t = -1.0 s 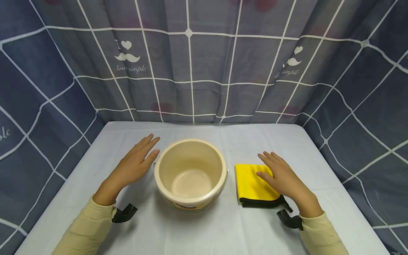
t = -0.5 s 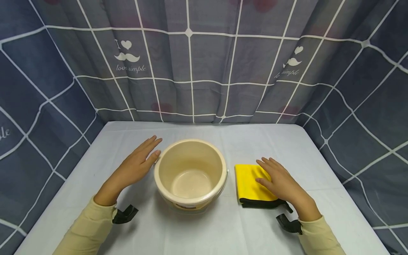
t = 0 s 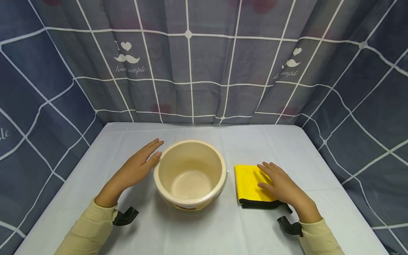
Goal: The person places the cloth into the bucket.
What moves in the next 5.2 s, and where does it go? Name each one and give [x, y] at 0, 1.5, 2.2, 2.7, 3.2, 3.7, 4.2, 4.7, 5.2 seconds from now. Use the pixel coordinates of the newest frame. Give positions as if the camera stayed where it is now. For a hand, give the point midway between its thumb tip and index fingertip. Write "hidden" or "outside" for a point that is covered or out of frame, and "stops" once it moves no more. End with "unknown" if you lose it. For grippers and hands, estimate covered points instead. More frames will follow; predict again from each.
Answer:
yellow cloth with black trim: [257, 186] [257, 186] [257, 186] [257, 186] [257, 184] [256, 181] [255, 176] [254, 172] [253, 167]
right hand: [258, 176] [260, 186] [261, 187] [261, 187] [262, 182] [262, 178] [262, 174] [262, 170] [262, 165]

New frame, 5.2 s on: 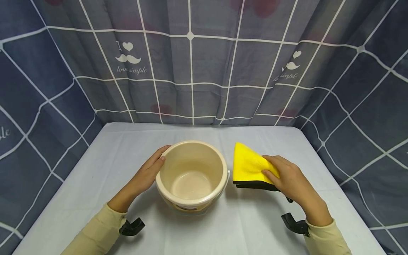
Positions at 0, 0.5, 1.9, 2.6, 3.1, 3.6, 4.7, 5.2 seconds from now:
yellow cloth with black trim: [254, 168] [254, 164] [252, 158] [246, 157] [241, 154] [234, 155] [220, 160] [215, 162]
right hand: [263, 166] [264, 162] [261, 156] [257, 152] [253, 150] [244, 151] [230, 155] [225, 156]

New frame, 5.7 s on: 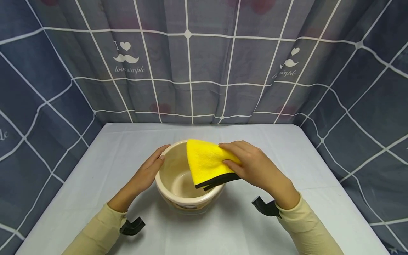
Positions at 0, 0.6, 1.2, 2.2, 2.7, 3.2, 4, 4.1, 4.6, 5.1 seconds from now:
yellow cloth with black trim: [212, 163] [209, 165] [207, 167] [200, 169] [198, 170] [196, 173] [192, 179] [192, 178] [193, 179] [196, 181]
right hand: [221, 156] [217, 156] [214, 158] [204, 161] [200, 161] [196, 165] [189, 174] stops

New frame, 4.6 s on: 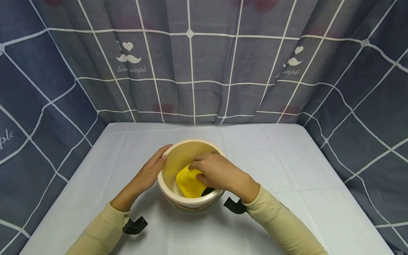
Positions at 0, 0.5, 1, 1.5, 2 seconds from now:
right hand: [192, 175] [190, 176] [191, 172] [194, 167] [201, 163]

